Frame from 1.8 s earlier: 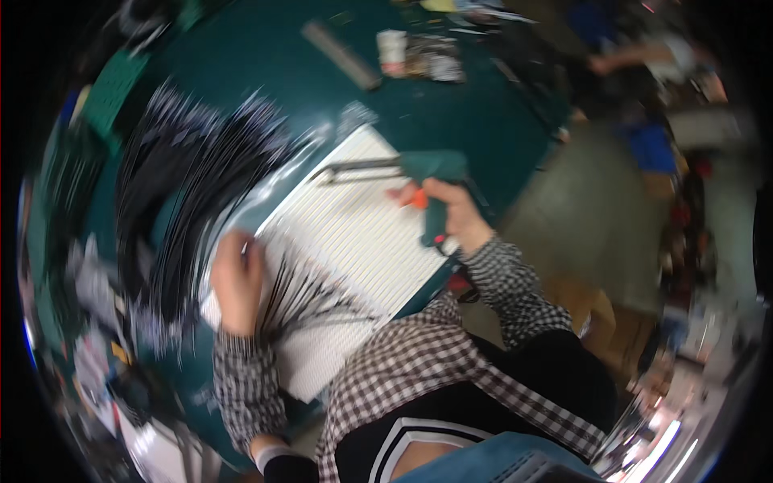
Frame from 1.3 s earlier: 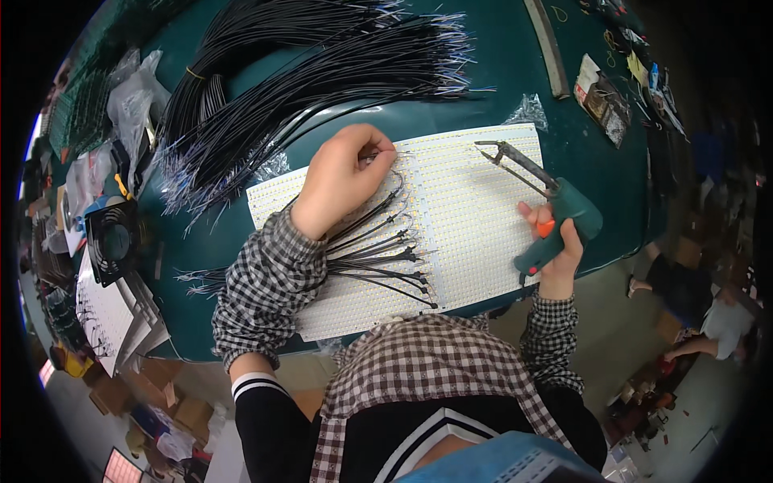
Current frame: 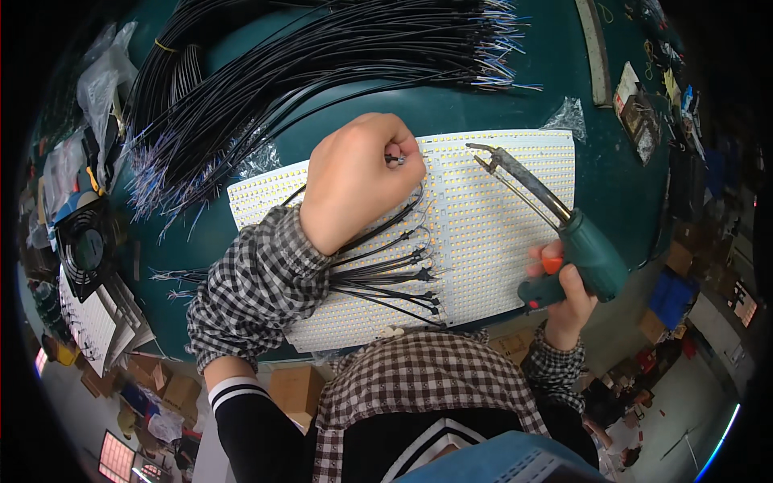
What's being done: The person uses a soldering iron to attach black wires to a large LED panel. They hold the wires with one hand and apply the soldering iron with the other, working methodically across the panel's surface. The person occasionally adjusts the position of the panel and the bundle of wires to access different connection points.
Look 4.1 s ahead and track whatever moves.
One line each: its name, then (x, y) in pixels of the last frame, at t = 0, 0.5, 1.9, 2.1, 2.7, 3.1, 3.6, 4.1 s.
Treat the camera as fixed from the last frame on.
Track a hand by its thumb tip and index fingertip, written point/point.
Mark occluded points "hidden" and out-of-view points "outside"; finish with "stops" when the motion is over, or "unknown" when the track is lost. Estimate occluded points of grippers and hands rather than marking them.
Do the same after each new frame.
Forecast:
green soldering gun: (576, 226) (556, 233) (534, 227) (535, 228) (534, 229) (541, 230) (566, 216) (571, 212)
left hand: (411, 157)/(401, 155) (407, 159)/(399, 155) (416, 159)/(406, 155) (416, 159)/(406, 155) (415, 159)/(405, 155) (416, 157)/(406, 155) (410, 203)/(401, 192) (389, 180)/(391, 170)
right hand: (567, 267)/(557, 234) (539, 275)/(546, 232) (511, 272)/(531, 223) (510, 273)/(532, 223) (509, 274)/(533, 223) (513, 278)/(538, 227) (555, 258)/(544, 231) (573, 249)/(554, 203)

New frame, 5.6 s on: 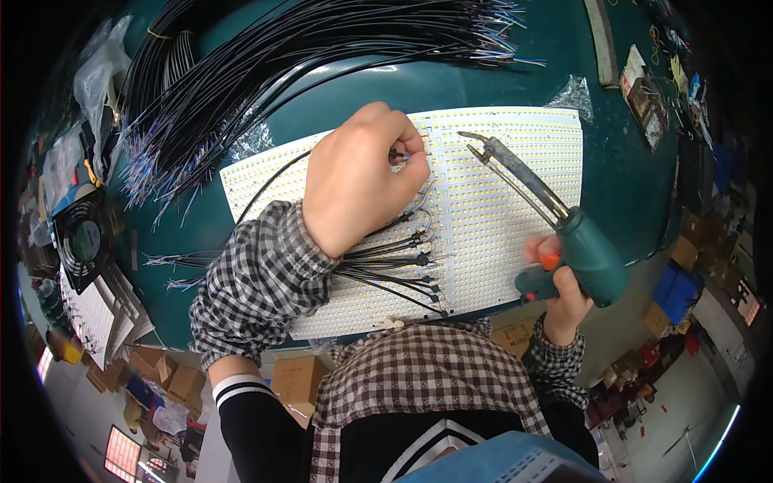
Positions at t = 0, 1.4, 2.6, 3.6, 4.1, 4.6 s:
green soldering gun: (572, 223) (535, 232) (571, 229) (546, 239) (536, 242) (531, 242)
black wire: hidden hidden (284, 216) (300, 188) stops
right hand: (560, 275)/(551, 233) (508, 279)/(533, 224) (556, 274)/(546, 250) (534, 281)/(531, 251) (511, 285)/(535, 234) (506, 285)/(531, 236)

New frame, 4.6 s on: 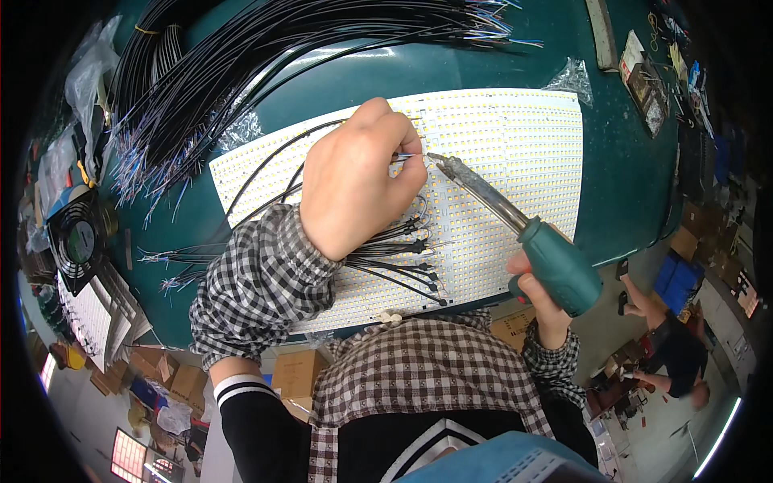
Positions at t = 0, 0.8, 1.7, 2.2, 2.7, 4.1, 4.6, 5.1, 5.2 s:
green soldering gun: (534, 233) (561, 222) (563, 231) (550, 238) (547, 244) (557, 239) (546, 243) (535, 243) (535, 243)
black wire: hidden hidden (288, 212) (292, 207) (298, 202) (307, 195) stops
left hand: (412, 158)/(405, 154) (411, 196)/(399, 187) (407, 170)/(405, 166) (412, 170)/(407, 168) (410, 172)/(408, 166) (414, 168)/(410, 163) (424, 173)/(419, 168) stops
right hand: (508, 279)/(533, 227) (545, 271)/(537, 246) (549, 274)/(544, 234) (538, 278)/(531, 245) (516, 285)/(540, 234) (546, 279)/(537, 245) (519, 284)/(543, 234) (509, 285)/(535, 234) (507, 284)/(531, 234)

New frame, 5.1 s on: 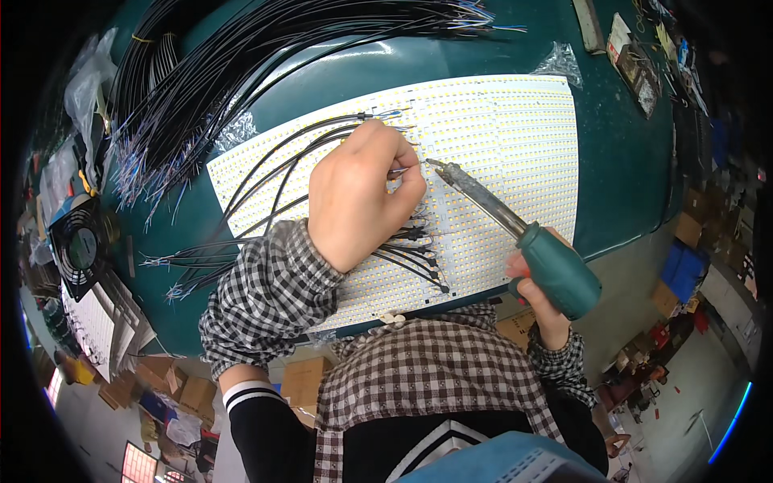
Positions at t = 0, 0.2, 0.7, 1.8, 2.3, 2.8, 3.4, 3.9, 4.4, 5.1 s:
green soldering gun: (533, 238) (532, 237) (530, 237) (564, 237) (567, 238) (569, 239) (561, 240) (544, 246) stops
black wire: hidden hidden hidden hidden hidden (292, 225) (298, 216) (300, 214) stops
left hand: (410, 170)/(402, 167) (409, 169)/(402, 165) (406, 168)/(401, 163) (402, 211)/(398, 201) (380, 201)/(396, 190) (409, 187)/(406, 176) (411, 180)/(406, 176) stops
right hand: (507, 283)/(532, 228) (506, 283)/(528, 229) (504, 285)/(528, 228) (550, 281)/(539, 254) (552, 281)/(541, 252) (555, 281)/(547, 246) (548, 284)/(544, 241) (519, 290)/(542, 237) (508, 295)/(533, 240) (511, 295)/(537, 238)

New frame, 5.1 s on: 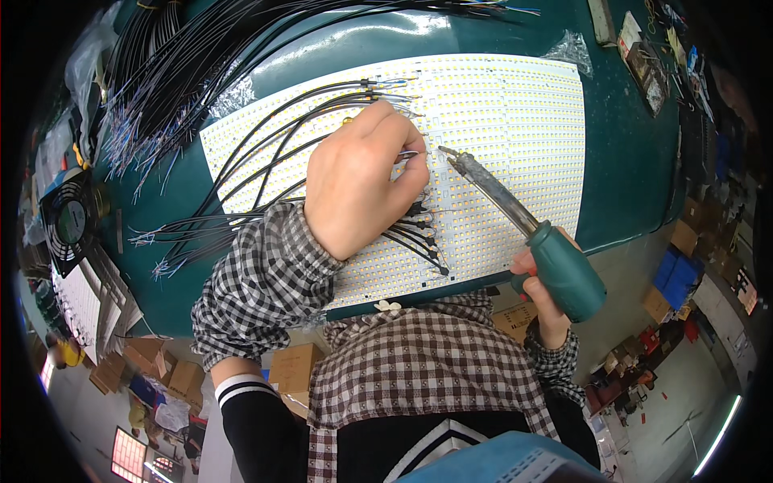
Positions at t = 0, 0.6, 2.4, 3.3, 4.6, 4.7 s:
green soldering gun: (542, 237) (559, 234) (568, 231) (546, 243) (534, 248) (537, 247)
black wire: (296, 185) (295, 156) stops
left hand: (414, 157)/(409, 154) (398, 200)/(397, 190) (409, 169)/(405, 162) (416, 172)/(410, 166) stops
right hand: (511, 284)/(540, 226) (540, 274)/(537, 246) (551, 271)/(545, 235) (517, 287)/(543, 234) (506, 292)/(531, 237) (508, 292)/(534, 237)

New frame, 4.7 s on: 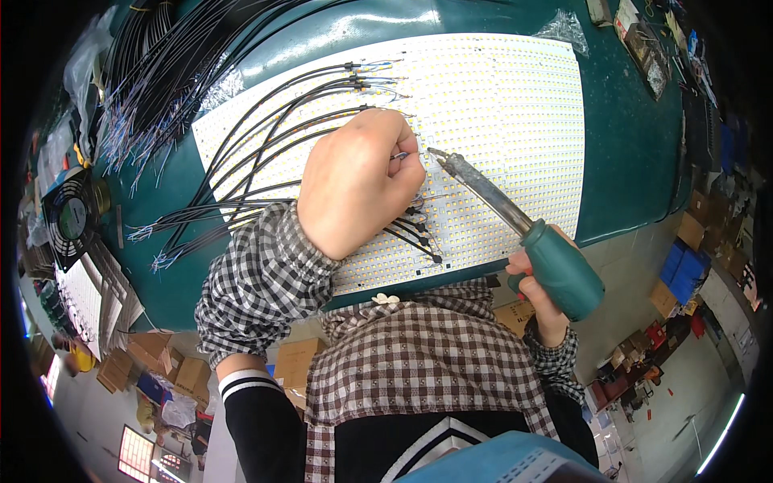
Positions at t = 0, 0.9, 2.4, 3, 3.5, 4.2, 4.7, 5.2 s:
green soldering gun: (536, 235) (536, 236) (556, 218) (560, 219) (557, 218) (542, 231) (533, 236) (532, 239)
black wire: (290, 182) (291, 183) hidden (277, 157) stops
left hand: (406, 159)/(399, 155) (405, 159)/(402, 152) (367, 122)/(365, 110) (369, 170)/(367, 158) (390, 160)/(386, 151) (397, 161)/(391, 158) (404, 163)/(398, 160) (407, 164)/(401, 161)
right hand: (506, 283)/(533, 226) (505, 283)/(534, 226) (540, 263)/(532, 240) (543, 264)/(535, 238) (544, 262)/(535, 231) (512, 278)/(537, 220) (506, 283)/(531, 226) (502, 285)/(531, 228)

